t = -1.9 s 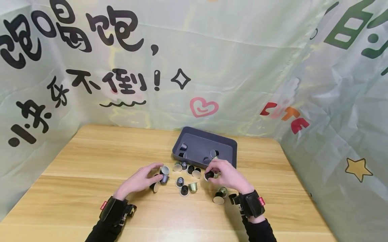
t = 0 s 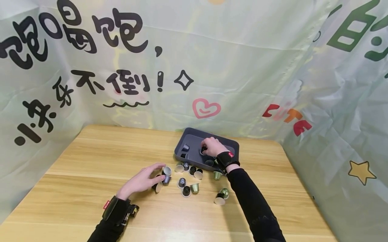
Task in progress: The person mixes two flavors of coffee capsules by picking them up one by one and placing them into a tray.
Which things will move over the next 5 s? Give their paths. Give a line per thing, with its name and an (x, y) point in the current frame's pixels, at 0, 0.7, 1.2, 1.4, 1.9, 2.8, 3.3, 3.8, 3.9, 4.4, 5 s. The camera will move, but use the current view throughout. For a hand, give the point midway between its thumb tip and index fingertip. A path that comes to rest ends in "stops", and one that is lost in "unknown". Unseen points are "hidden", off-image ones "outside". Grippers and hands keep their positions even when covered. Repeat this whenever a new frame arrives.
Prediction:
black coffee capsule: (166, 171) (166, 171) (166, 171) (166, 171) (167, 172) (167, 172) (162, 173) (160, 173) (160, 173) (158, 173) (157, 173)
right hand: (205, 151) (206, 153) (215, 164) (216, 165) (216, 165) (215, 166) (214, 166) (214, 166) (214, 166) stops

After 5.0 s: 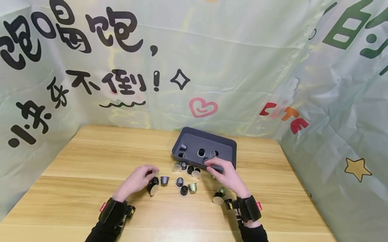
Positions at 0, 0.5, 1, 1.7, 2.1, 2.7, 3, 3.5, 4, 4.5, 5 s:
black coffee capsule: (154, 173) (151, 170) (151, 168) (151, 169) (150, 168) (150, 168) (149, 167) (147, 167) (145, 168) (146, 167) (150, 165)
left hand: (158, 174) (157, 168) (156, 166) (157, 166) (156, 166) (156, 165) (156, 165) (155, 164) (156, 166) (157, 162) (159, 163)
right hand: (209, 167) (208, 168) (207, 169) (205, 173) (204, 173) (203, 173) (203, 174) (203, 173) (204, 173) (206, 171) (214, 166)

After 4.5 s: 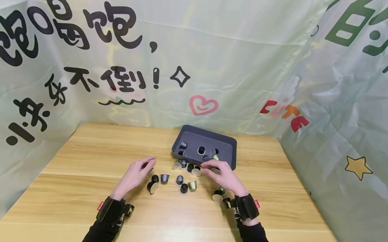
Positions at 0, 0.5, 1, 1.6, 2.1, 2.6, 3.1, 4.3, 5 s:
black coffee capsule: (145, 165) (149, 163) (176, 152) (196, 144) stops
green coffee capsule: (215, 171) (215, 171) (215, 171) (215, 171) (215, 171) (215, 171) (214, 174) (211, 179) (213, 176)
left hand: (157, 160) (159, 162) (184, 153) (179, 146) (159, 163) (158, 165) stops
right hand: (206, 170) (214, 165) (217, 163) (218, 166) (218, 174) (218, 178) (215, 178) (212, 184) (212, 181)

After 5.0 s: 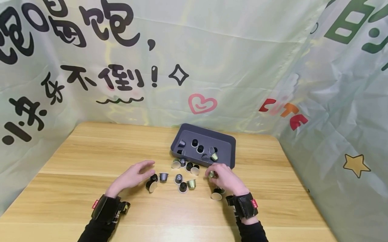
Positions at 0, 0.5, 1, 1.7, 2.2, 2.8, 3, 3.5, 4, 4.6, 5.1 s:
green coffee capsule: (212, 175) (211, 165) (215, 152) (222, 144) (221, 151) stops
left hand: (157, 167) (157, 167) (157, 167) (157, 167) (157, 167) (157, 167) (157, 167) (160, 174) (157, 183) stops
right hand: (211, 180) (210, 168) (215, 154) (221, 147) (221, 154) (221, 153) (220, 150) (221, 158) (220, 162) stops

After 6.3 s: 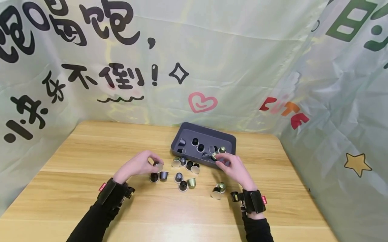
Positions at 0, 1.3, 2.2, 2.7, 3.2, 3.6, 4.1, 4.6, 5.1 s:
black coffee capsule: (158, 167) (188, 146) (197, 152) stops
left hand: (164, 168) (194, 146) (169, 150) (158, 161) stops
right hand: (219, 161) (217, 163) (218, 163) (222, 171) (225, 182) (225, 189) (224, 190) (223, 190) (224, 185)

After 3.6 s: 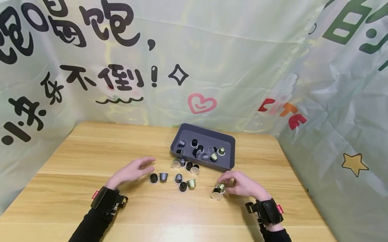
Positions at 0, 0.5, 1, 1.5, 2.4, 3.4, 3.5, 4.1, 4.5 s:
green coffee capsule: (221, 188) (221, 188) (221, 187) (221, 183) (225, 165) (216, 134) (215, 134) (210, 138) (207, 142)
right hand: (225, 189) (223, 191) (223, 190) (224, 185) (227, 167) (218, 135) (217, 135) (211, 139) (210, 140)

